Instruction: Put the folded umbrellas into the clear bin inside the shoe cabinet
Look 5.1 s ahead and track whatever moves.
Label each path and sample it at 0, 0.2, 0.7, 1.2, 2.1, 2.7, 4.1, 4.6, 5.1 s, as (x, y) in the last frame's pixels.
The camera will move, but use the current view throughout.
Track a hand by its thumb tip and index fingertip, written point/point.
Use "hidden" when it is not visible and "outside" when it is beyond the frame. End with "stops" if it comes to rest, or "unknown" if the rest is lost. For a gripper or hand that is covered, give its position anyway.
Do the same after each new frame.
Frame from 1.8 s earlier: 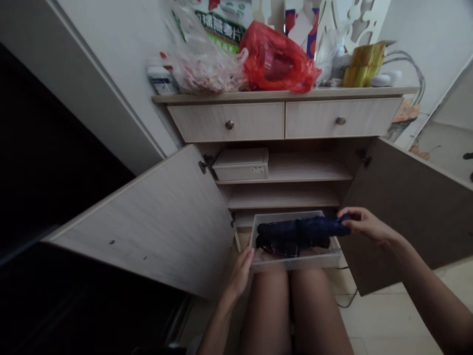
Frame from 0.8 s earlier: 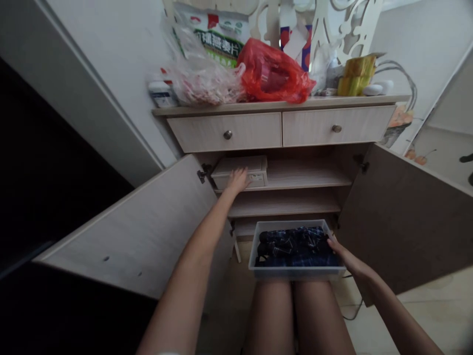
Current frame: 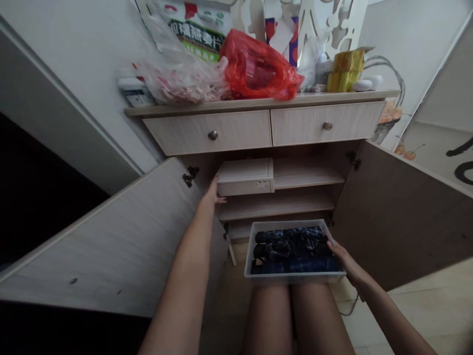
left cabinet door: (126, 251) (126, 251) (126, 251) (126, 251) (126, 251) (126, 251) (126, 251) (126, 251) (173, 243)
right cabinet door: (399, 217) (399, 217) (399, 217) (399, 217) (399, 217) (399, 217) (399, 217) (399, 217) (361, 205)
clear plastic bin: (293, 252) (300, 248) (319, 199) (311, 210) hidden hidden hidden hidden hidden
white drawer case: (245, 177) (246, 179) (235, 200) (240, 210) (270, 181) (271, 174) (272, 163) stops
navy folded umbrella: (296, 265) (302, 258) (317, 209) (308, 217) hidden hidden hidden hidden hidden
black folded umbrella: (293, 249) (299, 243) (319, 198) (309, 206) hidden hidden hidden hidden hidden
blue plaid folded umbrella: (291, 236) (297, 231) (321, 187) (308, 196) hidden hidden hidden hidden hidden
left hand: (219, 173)/(222, 181) (218, 181)/(219, 184) (198, 209)/(202, 207) (201, 214)/(204, 213) (240, 184)/(238, 188) (253, 187)/(247, 186) (252, 177)/(249, 175) unknown
right hand: (327, 241)/(318, 237) (334, 238)/(325, 236) (351, 202)/(347, 198) (334, 199)/(328, 199) unknown

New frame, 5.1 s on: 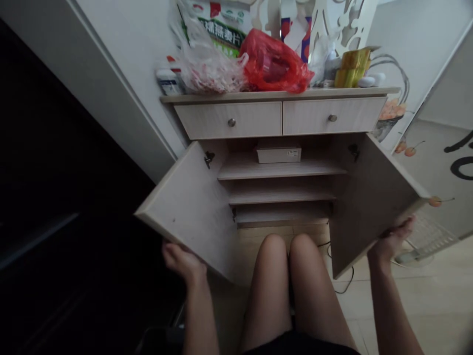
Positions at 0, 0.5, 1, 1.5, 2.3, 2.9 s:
left cabinet door: (194, 212) (239, 186) (242, 182) (242, 180) (243, 183) (241, 179)
right cabinet door: (357, 193) (325, 182) (321, 178) stops
left hand: (168, 242)/(175, 234) (264, 193)/(264, 192) (276, 175)/(276, 174) (277, 169)/(277, 169) (263, 186)/(266, 178) (278, 166)/(275, 161)

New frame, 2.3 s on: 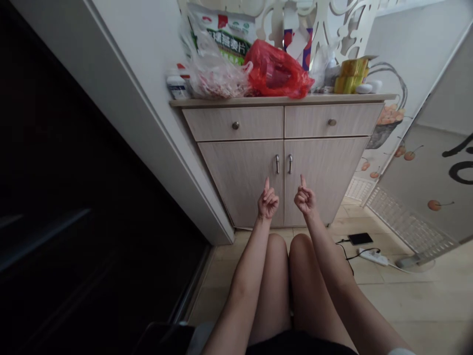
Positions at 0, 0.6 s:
left hand: (264, 187)/(267, 178) (280, 167)/(277, 163)
right hand: (302, 186)/(301, 173) (285, 163)/(290, 159)

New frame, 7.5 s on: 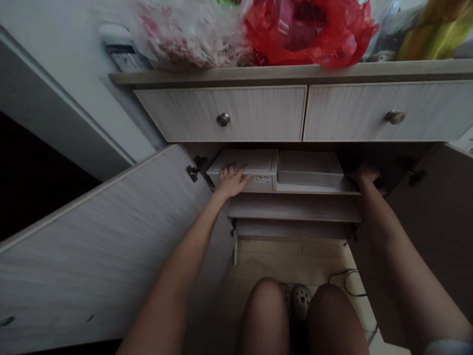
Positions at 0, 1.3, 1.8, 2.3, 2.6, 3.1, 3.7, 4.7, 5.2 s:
left cabinet door: (107, 256) (107, 256) (107, 256) (143, 261) (196, 255) (241, 218) (243, 205) (240, 197) (244, 207)
right cabinet door: (432, 237) (432, 237) (432, 237) (455, 270) (407, 258) (351, 218) (349, 205) (353, 201) (357, 209)
right hand: (341, 169)/(364, 163) (351, 206)/(349, 188) outside outside outside (329, 218)/(327, 218) (308, 189)/(306, 186) (305, 181)/(305, 178) (296, 238)/(292, 240)

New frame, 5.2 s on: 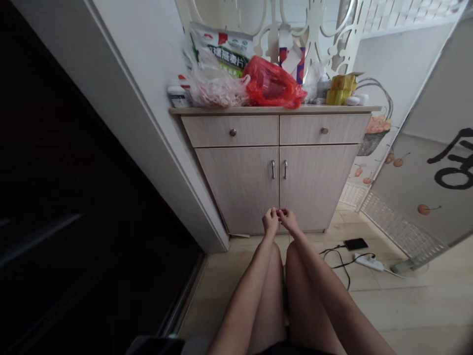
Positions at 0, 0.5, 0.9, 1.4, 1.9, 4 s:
left hand: (274, 208)/(280, 212) (278, 212)/(282, 220) (275, 212)/(278, 221) (278, 212)/(280, 221) (277, 212)/(280, 222) (275, 173)/(275, 173)
right hand: (278, 208)/(276, 212) (283, 211)/(279, 221) (288, 210)/(284, 222) (285, 211)/(282, 223) (284, 211)/(281, 222) (283, 168)/(281, 171)

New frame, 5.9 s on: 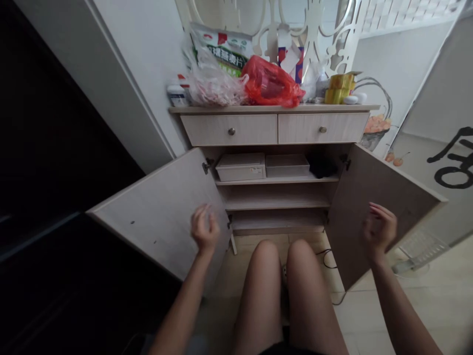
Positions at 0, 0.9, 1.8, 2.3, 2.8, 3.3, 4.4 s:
clear plastic bin: (287, 166) (288, 168) (284, 234) (285, 232) (281, 226) (286, 228) (285, 229)
navy folded umbrella: hidden hidden hidden hidden hidden (305, 178) (285, 219)
left hand: (211, 215)/(210, 206) (272, 171)/(273, 175) (253, 242)/(254, 238) (251, 233)/(248, 225) (246, 233)/(248, 227) (252, 232)/(251, 223) (252, 229)/(250, 223)
right hand: (367, 215)/(371, 206) (306, 170)/(306, 172) (315, 244)/(314, 246) (320, 180)/(320, 179) (316, 174)/(317, 169) (320, 186)/(320, 181) (305, 191)/(306, 188)

